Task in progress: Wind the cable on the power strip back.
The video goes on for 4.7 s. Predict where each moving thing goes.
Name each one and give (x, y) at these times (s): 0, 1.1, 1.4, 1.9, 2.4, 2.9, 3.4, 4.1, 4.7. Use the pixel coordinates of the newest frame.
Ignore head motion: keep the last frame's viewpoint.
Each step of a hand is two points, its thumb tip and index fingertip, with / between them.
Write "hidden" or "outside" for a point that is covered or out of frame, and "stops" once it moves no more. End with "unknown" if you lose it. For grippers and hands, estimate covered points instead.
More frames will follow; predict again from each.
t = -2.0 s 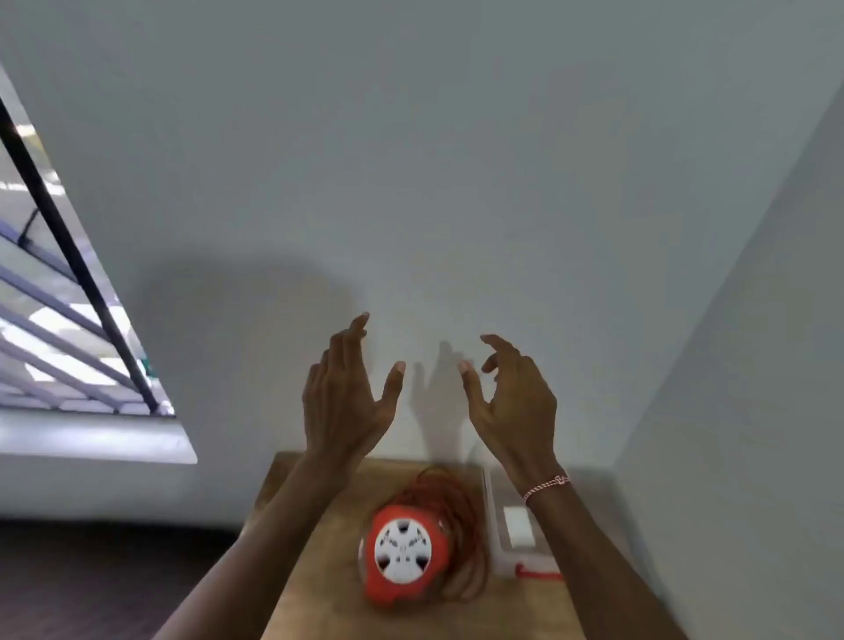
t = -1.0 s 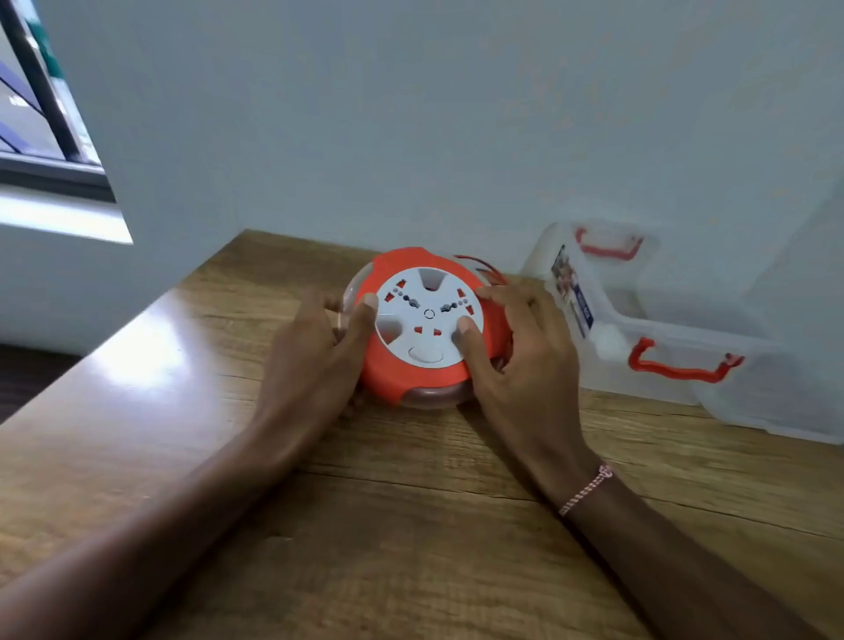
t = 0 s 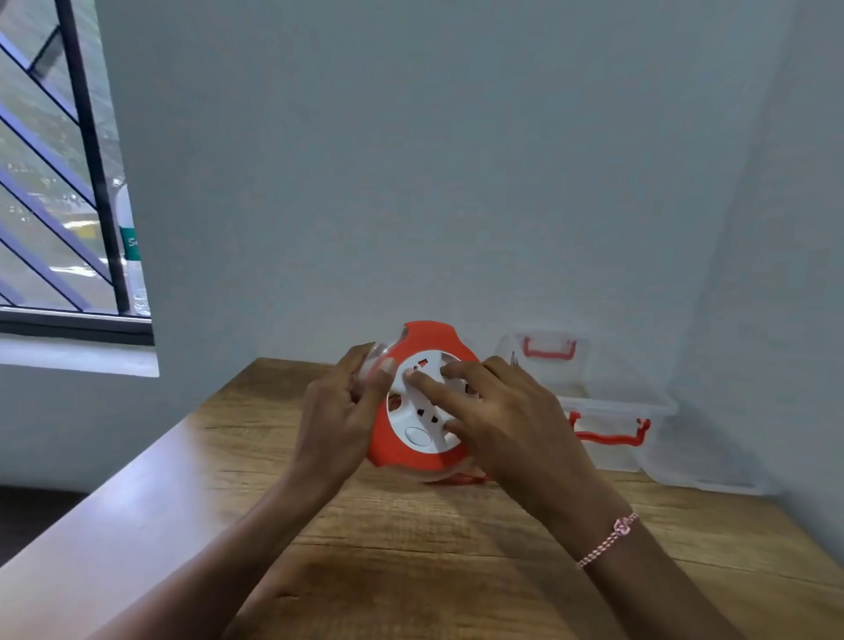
round orange and white power strip reel: (422, 399) (414, 401) (412, 404) (415, 365) (374, 359) (401, 384) (391, 381) (389, 370) (382, 363)
left hand: (388, 357)/(398, 343) (380, 351)/(389, 342) (375, 344)/(390, 352) (388, 350)/(378, 339) (327, 315)/(342, 295) (348, 326)/(366, 314) (360, 340)/(370, 355) (361, 344)/(355, 318) (353, 341)/(348, 318)
right hand: (444, 443)/(423, 367) (410, 430)/(411, 366) (445, 379)/(467, 332) (453, 360)/(466, 359) (439, 361)/(459, 322) (452, 360)/(455, 346) (418, 380)/(427, 333) (385, 362)/(426, 337) (404, 400)/(396, 331)

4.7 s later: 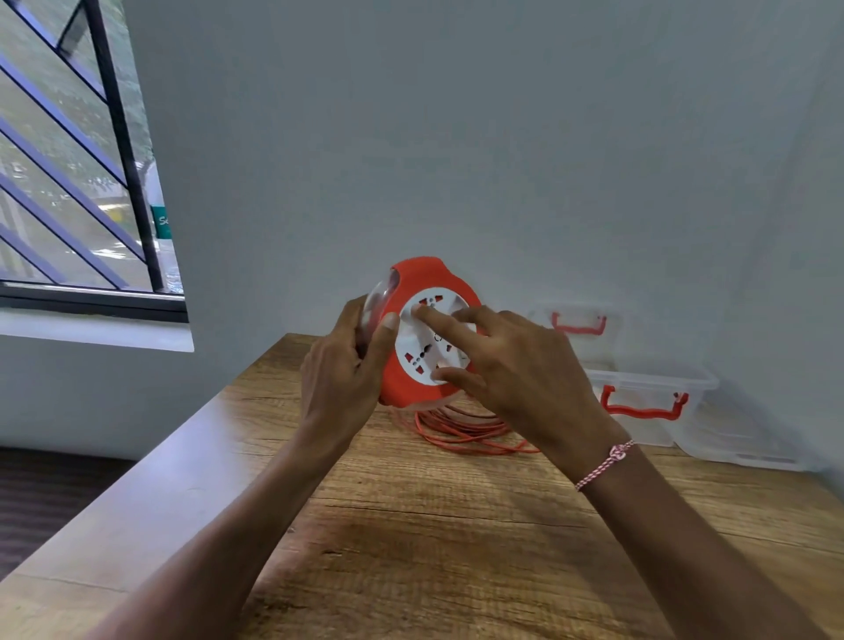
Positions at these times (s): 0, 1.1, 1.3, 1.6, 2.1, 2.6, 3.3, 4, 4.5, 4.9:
round orange and white power strip reel: (425, 333) (413, 324) (415, 326) (411, 330) (414, 333) (437, 355) (448, 358) (454, 353) stops
orange cable with plug: (467, 430) (467, 430) (464, 409) (458, 426) (458, 502) stops
left hand: (388, 314)/(380, 291) (361, 306)/(376, 309) (363, 308)/(381, 310) (360, 306)/(376, 317) (360, 311)/(376, 330) (400, 322)/(407, 326) (408, 326)/(410, 324) (413, 327)/(409, 306) (404, 322)/(402, 306) (410, 323)/(402, 305)
right hand: (438, 372)/(430, 304) (501, 351)/(493, 355) (472, 413)/(465, 418) (476, 455)/(457, 444) (446, 472)/(436, 466) (459, 387)/(439, 337) (450, 357)/(473, 326) (441, 339)/(480, 327) (457, 382)/(437, 326) (442, 326)/(476, 323)

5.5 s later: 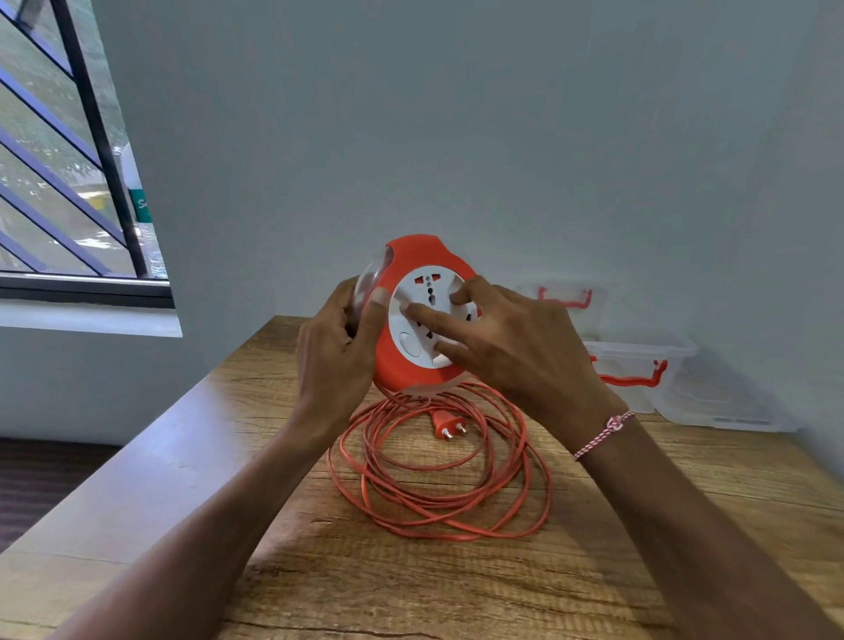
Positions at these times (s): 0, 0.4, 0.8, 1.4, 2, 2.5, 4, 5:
left hand: (379, 287)/(381, 276) (388, 294)/(382, 281) (377, 286)/(379, 282) (380, 292)/(380, 300) (372, 288)/(375, 310) (373, 288)/(377, 302) stops
right hand: (442, 346)/(419, 295) (420, 300)/(458, 290) (436, 350)/(412, 296) (428, 310)/(462, 274) (468, 288)/(477, 275) (460, 346)/(424, 301) (458, 354)/(414, 307) (457, 360)/(421, 319)

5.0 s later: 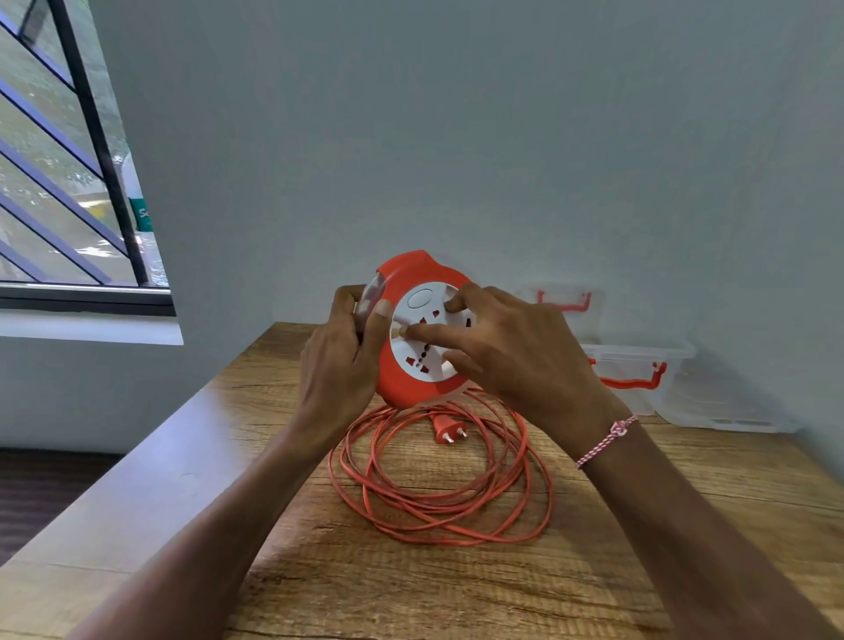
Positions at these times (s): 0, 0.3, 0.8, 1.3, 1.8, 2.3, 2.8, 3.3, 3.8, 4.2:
left hand: (384, 298)/(374, 302) (387, 302)/(375, 300) (399, 310)/(386, 307) (380, 299)/(371, 304) (397, 306)/(387, 308) (383, 298)/(376, 302) (391, 304)/(382, 302) (379, 296)/(377, 300) (392, 303)/(384, 304) (375, 293)/(371, 295)
right hand: (456, 365)/(420, 324) (428, 358)/(422, 309) (422, 320)/(463, 318) (434, 359)/(421, 308) (418, 322)/(464, 313) (443, 357)/(414, 307) (416, 325)/(460, 305) (456, 355)/(419, 309) (417, 317)/(462, 297) (451, 352)/(411, 305)

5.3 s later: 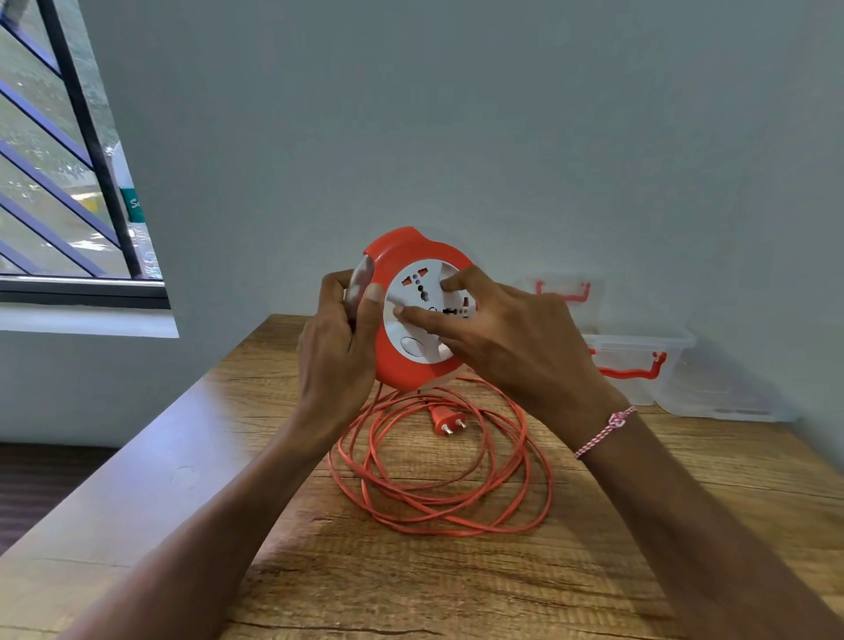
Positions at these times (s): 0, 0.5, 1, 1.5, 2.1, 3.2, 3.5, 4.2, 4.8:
round orange and white power strip reel: (418, 310) (430, 324) (421, 316) (432, 320) (415, 313) (415, 314) (420, 314) (412, 314) (425, 322)
left hand: (374, 283)/(367, 285) (392, 298)/(380, 296) (378, 286)/(372, 291) (390, 293)/(382, 294) (369, 285)/(364, 291) (373, 283)/(368, 290) (380, 286)/(377, 292) (370, 283)/(367, 291) (387, 288)/(381, 296)
right hand: (444, 342)/(415, 292) (409, 319)/(459, 300) (455, 340)/(412, 296) (412, 314)/(463, 295) (454, 342)/(414, 299) (452, 345)/(412, 300) (427, 345)/(422, 289) (447, 341)/(416, 300) (443, 350)/(424, 303)

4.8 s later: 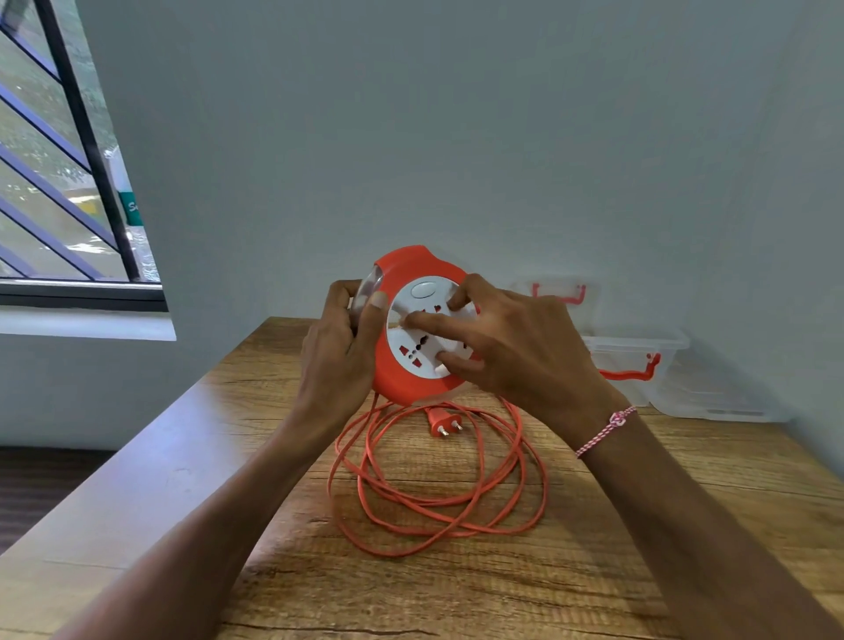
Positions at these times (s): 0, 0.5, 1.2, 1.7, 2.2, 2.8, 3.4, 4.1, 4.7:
round orange and white power strip reel: (421, 325) (429, 331) (422, 323) (437, 332) (415, 320) (433, 331) (415, 322) (430, 324) (417, 319)
left hand: (382, 291)/(377, 298) (392, 299)/(383, 300) (381, 292)/(373, 297) (400, 304)/(389, 304) (374, 290)/(368, 297) (392, 299)/(385, 307) (374, 288)/(372, 298) (389, 298)/(381, 292) (373, 291)/(371, 294)
right hand: (439, 352)/(419, 306) (410, 322)/(461, 305) (428, 351)/(421, 297) (429, 312)/(477, 325) (432, 349)/(412, 297) (411, 322)/(461, 300) (439, 351)/(411, 301) (419, 304)/(466, 312) (422, 349)/(410, 293)

